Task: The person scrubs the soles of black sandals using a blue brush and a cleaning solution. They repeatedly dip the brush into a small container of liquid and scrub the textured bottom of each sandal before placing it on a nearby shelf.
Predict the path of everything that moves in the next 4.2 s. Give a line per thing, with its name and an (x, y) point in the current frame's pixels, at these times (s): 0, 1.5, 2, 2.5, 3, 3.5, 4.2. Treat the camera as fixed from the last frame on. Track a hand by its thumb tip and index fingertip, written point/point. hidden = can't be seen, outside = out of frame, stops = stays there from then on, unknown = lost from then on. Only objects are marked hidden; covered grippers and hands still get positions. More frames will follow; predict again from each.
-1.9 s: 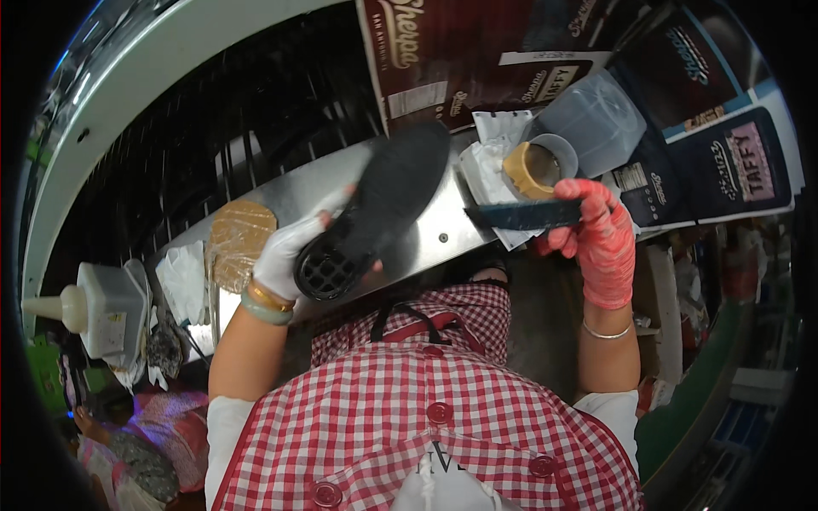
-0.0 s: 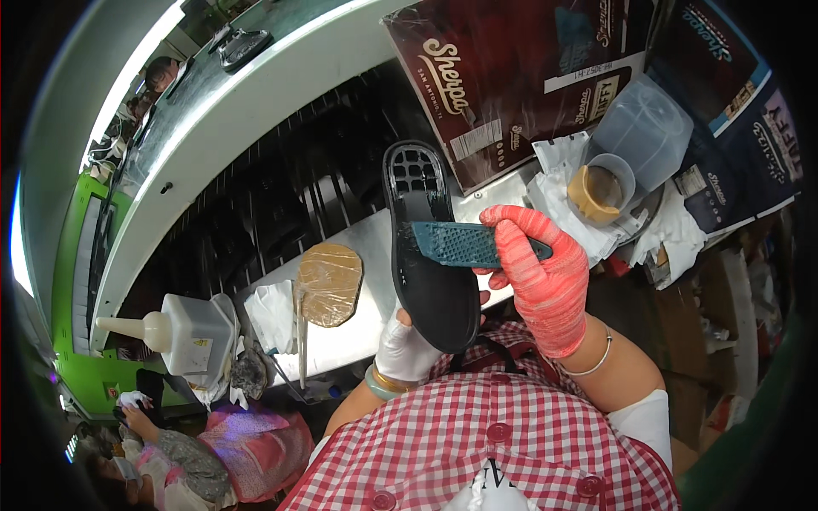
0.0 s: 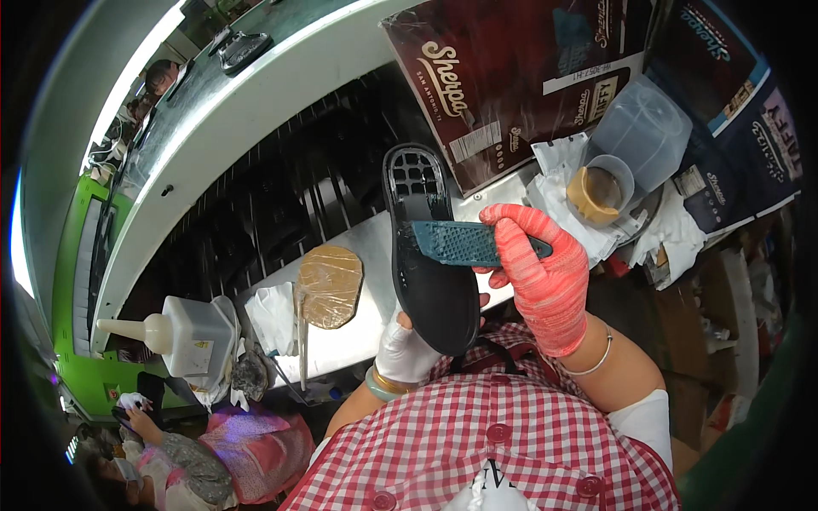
blue brush: (473, 244) (431, 321) (393, 309) (407, 293) (437, 283) (470, 272) (449, 268)
black sandal sole: (428, 250) (451, 269) (430, 303) (432, 294) (433, 291) (437, 296) (415, 287)
left hand: (402, 318)/(450, 267) (392, 284)/(437, 278) (384, 275)/(419, 296) (390, 270)/(415, 284) (391, 307)/(404, 272) (398, 321)/(408, 268) (353, 287)/(393, 285)
right hand: (500, 229)/(487, 218) (447, 303)/(438, 301) (393, 287)/(394, 291) (412, 269)/(412, 276) (442, 258)/(442, 265) (489, 266)/(479, 262) (517, 326)/(505, 278)

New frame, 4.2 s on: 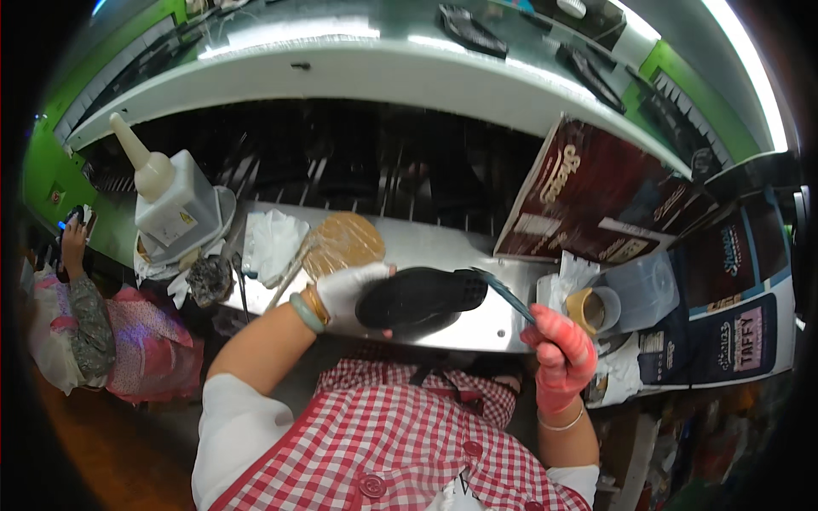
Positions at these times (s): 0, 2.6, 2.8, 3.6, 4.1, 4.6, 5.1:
blue brush: (509, 296) (467, 285) (467, 279) (629, 328) (610, 316) (607, 321) (535, 328)
black sandal sole: (419, 298) (347, 8) (347, 8) (347, 8) (347, 8) (347, 8) hidden
black sandal sole: hidden hidden hidden (453, 302) (462, 310) (488, 308) (481, 311)
right hand: (538, 357)/(540, 323) (451, 321)/(451, 293) (450, 316)/(454, 287) (639, 334)/(635, 325) (625, 311)/(619, 309) (628, 318)/(619, 315) (565, 321)/(552, 316)

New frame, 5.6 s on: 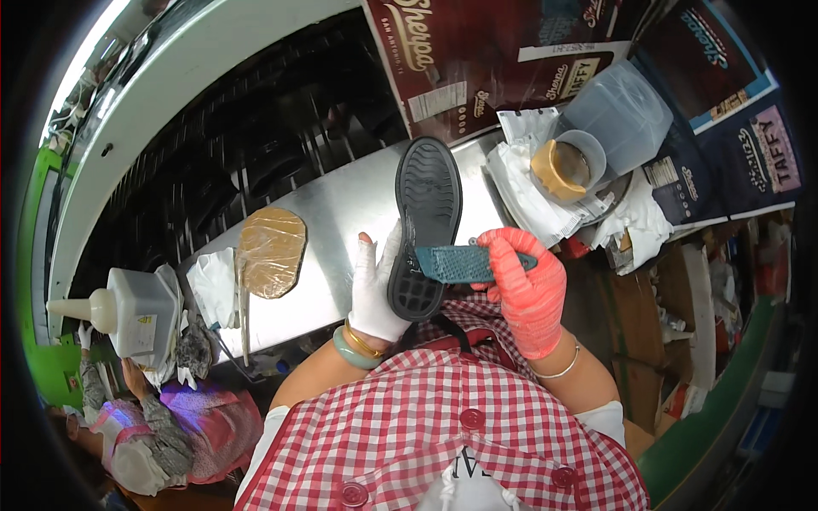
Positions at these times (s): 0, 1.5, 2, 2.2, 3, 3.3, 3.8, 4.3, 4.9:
blue brush: (467, 263) (399, 316) (432, 306) (470, 302) (591, 172) (589, 180) (481, 250) (507, 228) (493, 247)
black sandal sole: (424, 227) (432, 311) (435, 303) (431, 299) (392, 243) (398, 242) (434, 220) (436, 225) (437, 231)
left hand: (354, 234)/(418, 214) (391, 229)/(459, 283) (387, 210)/(450, 276) (388, 218)/(442, 273) (341, 271)/(383, 265) (353, 268)/(394, 263) (385, 263)/(444, 245) (395, 304)/(441, 262) (391, 293)/(438, 263)
right hand: (496, 240)/(481, 242) (405, 284)/(400, 288) (456, 286)/(447, 286) (497, 279)/(489, 281) (613, 161)/(605, 162) (622, 165)/(609, 167) (525, 235)/(501, 226) (548, 219)/(530, 208) (531, 226)/(509, 225)

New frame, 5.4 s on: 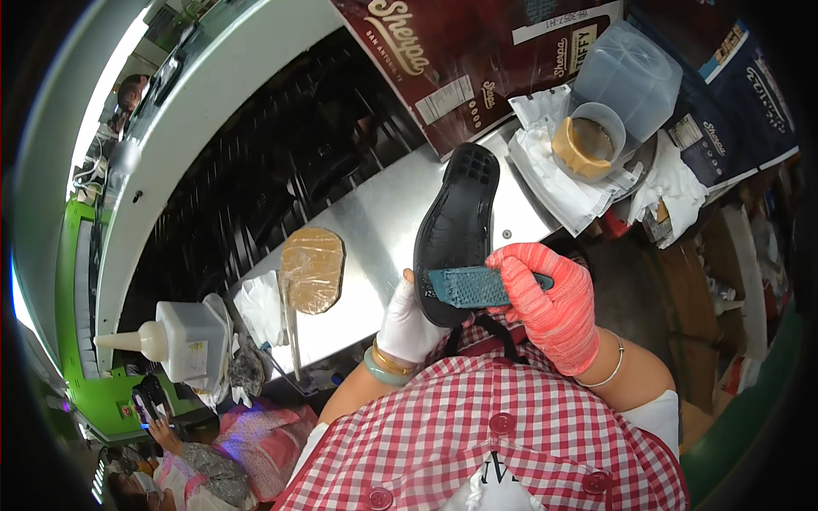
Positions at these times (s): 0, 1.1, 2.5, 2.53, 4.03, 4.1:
blue brush: (479, 286) (383, 276) (468, 221) (471, 221) (427, 272) (445, 262)
black sandal sole: (456, 234) (399, 272) (417, 227) (419, 226) (415, 216) (413, 219)
left hand: (399, 267)/(452, 252) (360, 244)/(389, 271) (367, 284)/(425, 242) (372, 286)/(427, 243) (373, 254)/(416, 233) (372, 256)/(414, 236)
right hand: (505, 266)/(492, 266) (387, 253)/(390, 259) (501, 197)/(481, 196) (502, 199)/(482, 198) (456, 284)/(445, 263) (464, 255)/(453, 241)

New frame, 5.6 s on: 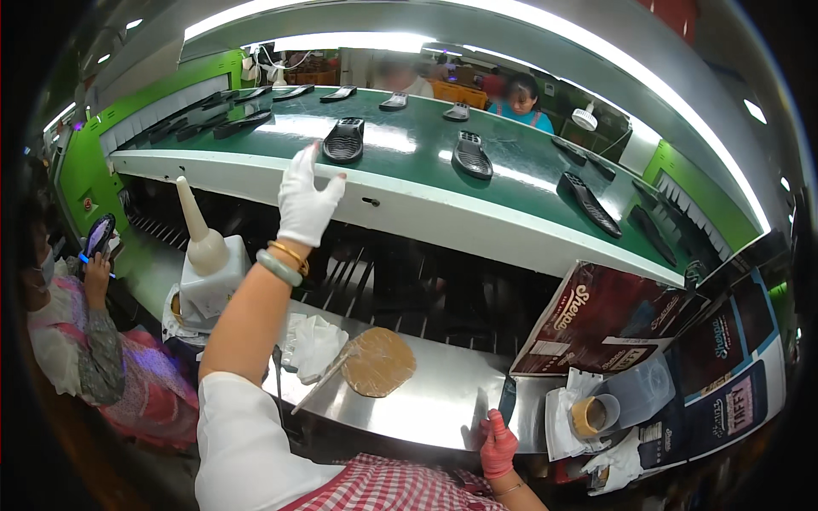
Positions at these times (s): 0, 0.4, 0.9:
left hand: (347, 189)/(323, 156) (362, 164)/(328, 130) (397, 164)/(378, 142)

